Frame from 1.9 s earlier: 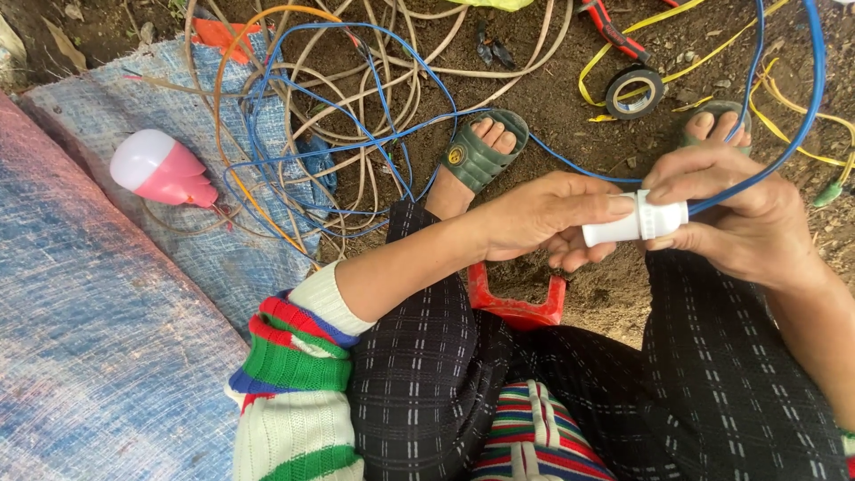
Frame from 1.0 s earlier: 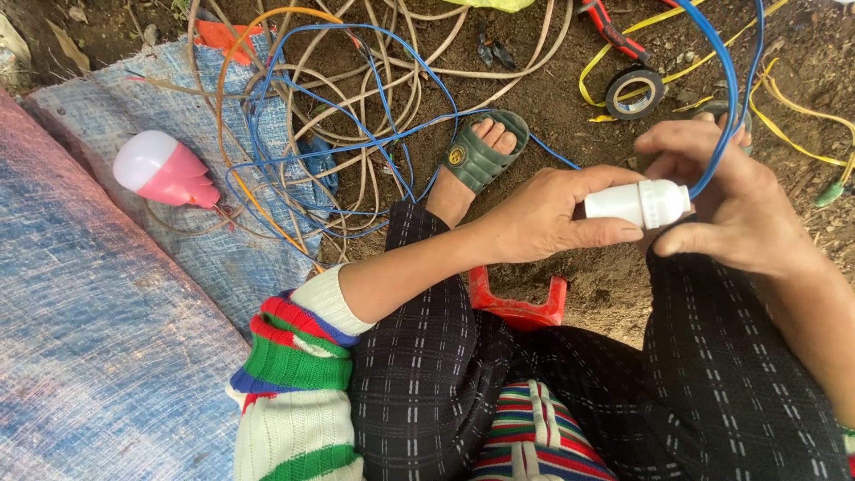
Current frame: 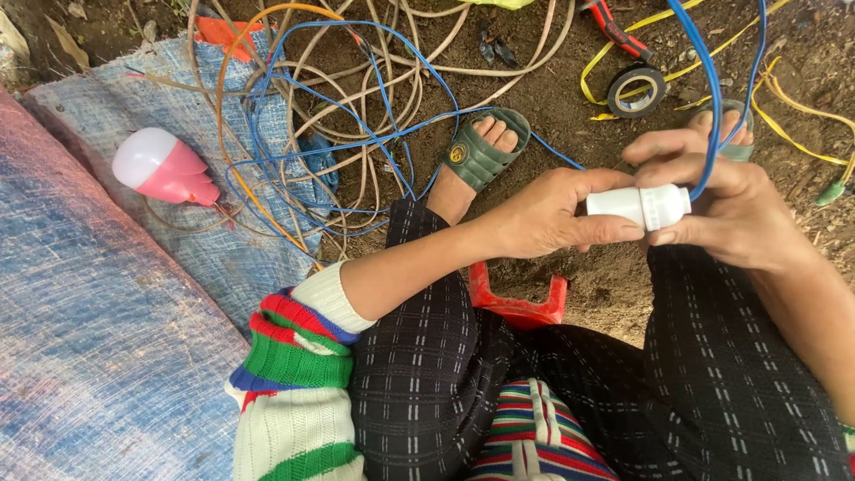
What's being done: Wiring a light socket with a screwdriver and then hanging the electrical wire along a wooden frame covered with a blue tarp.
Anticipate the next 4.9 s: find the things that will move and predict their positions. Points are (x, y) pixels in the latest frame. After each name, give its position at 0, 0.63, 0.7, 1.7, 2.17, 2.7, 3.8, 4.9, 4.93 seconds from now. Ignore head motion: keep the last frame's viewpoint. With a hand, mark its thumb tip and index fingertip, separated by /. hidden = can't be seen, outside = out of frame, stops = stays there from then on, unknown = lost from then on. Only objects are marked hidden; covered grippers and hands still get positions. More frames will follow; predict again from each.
white light socket: (639, 207) (640, 200) (641, 202) (642, 211) (640, 216) (638, 203) (670, 178) (753, 163) (753, 167)
blue electrical wire: (716, 100) (701, 99) (706, 102) (701, 104) (686, 110) (685, 110) (674, 79) (401, 143) (400, 144)
left hand: (633, 234)/(649, 199) (634, 235)/(650, 189) (636, 237)/(653, 188) (635, 245)/(658, 196) (633, 247)/(653, 214) (633, 236)/(638, 198) (579, 177)/(588, 132) (386, 154)/(378, 134) (395, 149)/(381, 126)
right hand: (655, 241)/(644, 185) (664, 234)/(645, 176) (667, 240)/(645, 173) (667, 251)/(640, 178) (659, 252)/(637, 197) (656, 229)/(634, 184) (697, 175)/(662, 146) (764, 137)/(772, 125) (768, 142)/(773, 129)

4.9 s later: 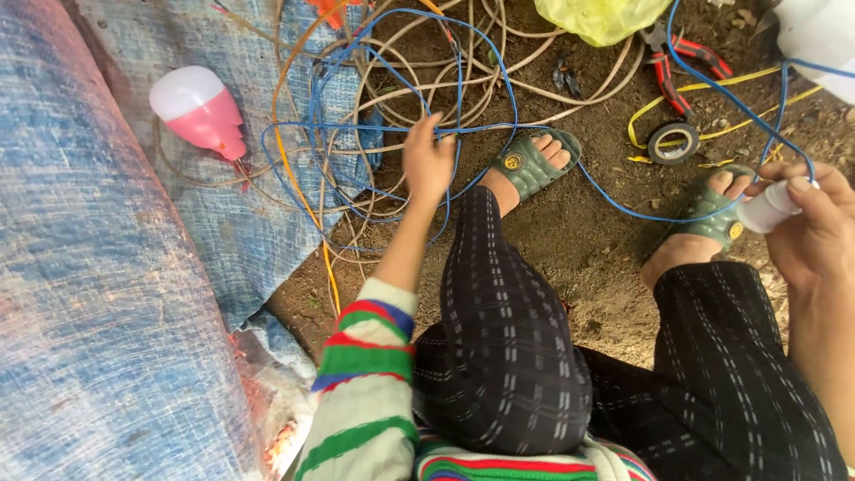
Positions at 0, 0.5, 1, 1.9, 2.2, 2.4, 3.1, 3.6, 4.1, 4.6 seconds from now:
white light socket: (772, 204) (839, 278) (663, 216) (594, 159) (589, 160) (575, 157) (499, 144) (489, 150) (484, 147) (529, 151)
blue electrical wire: (461, 131) (489, 141) (628, 87) (636, 73) (624, 68) (616, 71) (560, 72) (542, 74) (530, 72) (577, 236)
left hand: (446, 138)/(439, 115) (483, 133)/(475, 111) (655, 246)/(704, 156) (587, 188)/(598, 138) (582, 189)/(594, 142) (569, 186)/(578, 136) (495, 165)/(501, 123) (484, 173)/(489, 135) (479, 171)/(483, 129) (518, 189)/(533, 124)
right hand: (789, 185)/(792, 176) (807, 289)/(846, 231) (647, 245)/(667, 169) (854, 106)/outside (840, 102)/outside (808, 50)/outside outside outside outside outside

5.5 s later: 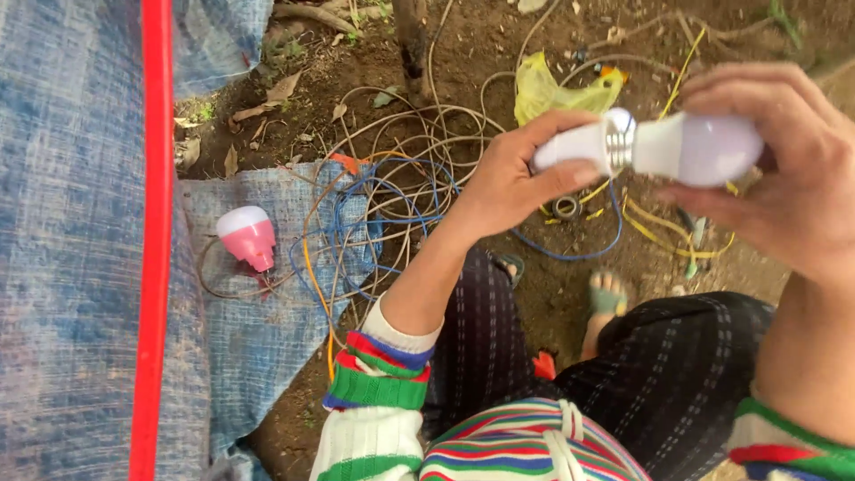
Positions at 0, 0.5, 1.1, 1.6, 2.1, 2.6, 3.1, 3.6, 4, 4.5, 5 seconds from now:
blue electrical wire: (568, 257) (594, 223) (598, 200) (599, 214) (600, 228) (598, 229) (593, 229) (594, 233) stops
small white LED bulb: (695, 148) (649, 154) (643, 152) (630, 140) (627, 134) (628, 137) (627, 137) (626, 146) (630, 145) stops
left hand: (587, 172)/(597, 127) (602, 193)/(604, 140) (600, 191)/(602, 147) (603, 183)/(593, 147) (603, 180)/(592, 145) (601, 178)/(593, 141) (601, 178)/(592, 146) (600, 184)/(592, 150) (604, 185)/(596, 148) stops
right hand: (650, 187)/(695, 101) (630, 187)/(639, 129) (627, 200)/(638, 118) (629, 177)/(632, 112) (633, 168)/(630, 102) (649, 175)/(647, 79) (646, 160)/(643, 96) (640, 178)/(639, 110) (653, 174)/(642, 99) (660, 144)/(652, 89) (646, 178)/(633, 123)

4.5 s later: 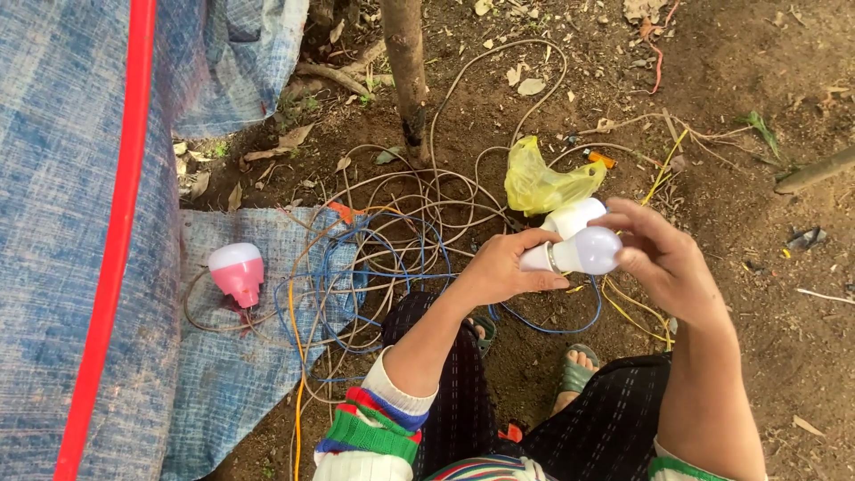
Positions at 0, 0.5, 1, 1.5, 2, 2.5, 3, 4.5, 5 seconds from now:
white light socket: (537, 258) (538, 259) (538, 259) (539, 259) (540, 264) (541, 261) (552, 265) (707, 288) (595, 320)
blue electrical wire: (554, 331) (555, 332) (557, 329) (556, 327) (558, 327) (556, 323) (555, 323) (487, 302) (459, 320)
small white LED bulb: (588, 251) (591, 253) (592, 255) (591, 253) (590, 260) (591, 251) (602, 257) (753, 263) (631, 278)
left hand: (563, 285)/(561, 246) (566, 288)/(565, 249) (565, 288)/(566, 250) (564, 295)/(565, 247) (558, 296)/(564, 252) (556, 283)/(563, 240) (558, 281)/(567, 241) (514, 170)/(534, 175) (547, 243)/(556, 195)
right hand: (615, 255)/(610, 205) (600, 284)/(590, 234) (611, 296)/(596, 219) (603, 288)/(600, 221) (597, 296)/(592, 235) (584, 278)/(588, 232) (582, 276)/(598, 236) (769, 254)/(734, 219) (633, 314)/(601, 258)

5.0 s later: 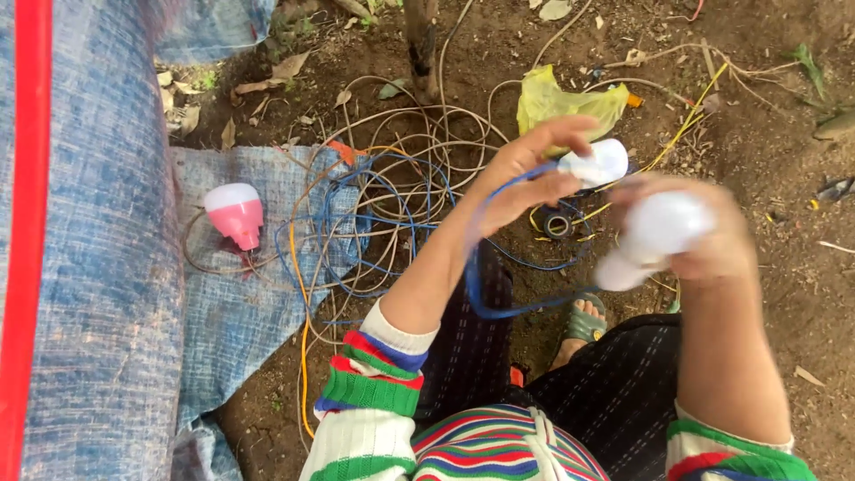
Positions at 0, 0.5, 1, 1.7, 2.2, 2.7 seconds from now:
white light socket: (620, 270) (758, 283) outside (826, 200) (749, 94) hidden
blue electrical wire: (473, 267) (715, 187) (541, 234) (574, 260) (751, 138) hidden
small white LED bulb: (665, 224) hidden hidden (603, 195) (723, 19) hidden
left hand: (577, 184)/(592, 128) (577, 189)/(599, 169) (302, 175)/(307, 169) (624, 230)/(600, 152) (777, 83)/(745, 77) unknown

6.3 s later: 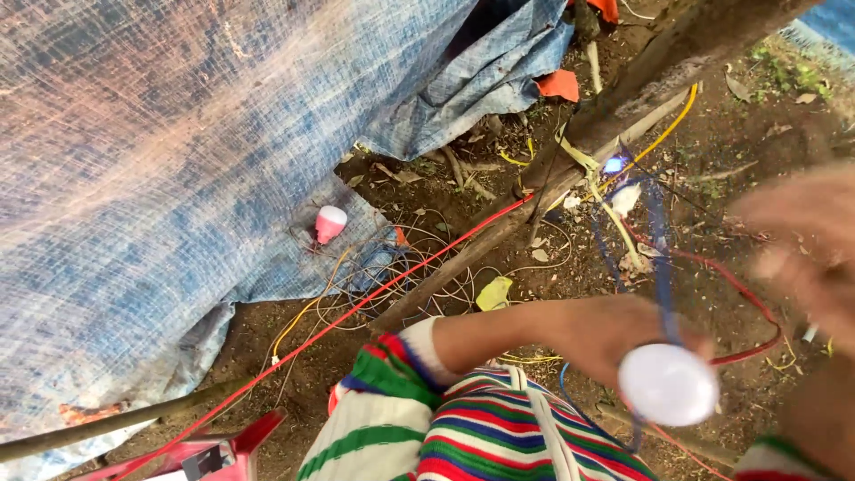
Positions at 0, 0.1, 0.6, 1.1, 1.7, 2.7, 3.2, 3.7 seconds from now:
blue electrical wire: (661, 267) (617, 276) (577, 282) (554, 267) (601, 292) (601, 339) (578, 335) (590, 354)
small white LED bulb: (667, 385) (627, 380) (581, 382) (555, 340) (600, 375) (608, 326) (578, 312) (578, 335)
thin red wire: (761, 310) (695, 357) (614, 392) (646, 400) (597, 474) stops
left hand: (655, 408)/(700, 372) (630, 412)/(665, 380) (582, 404)/(615, 375) (552, 367)/(567, 323) (594, 394)/(608, 362) (605, 345)/(603, 319) (581, 330)/(574, 305) (584, 350)/(577, 333)
right hand: (739, 299)/(703, 256) (720, 329)/(670, 299) (667, 374)/(608, 347) (609, 421)/(606, 419) (847, 365)/(847, 343) unknown

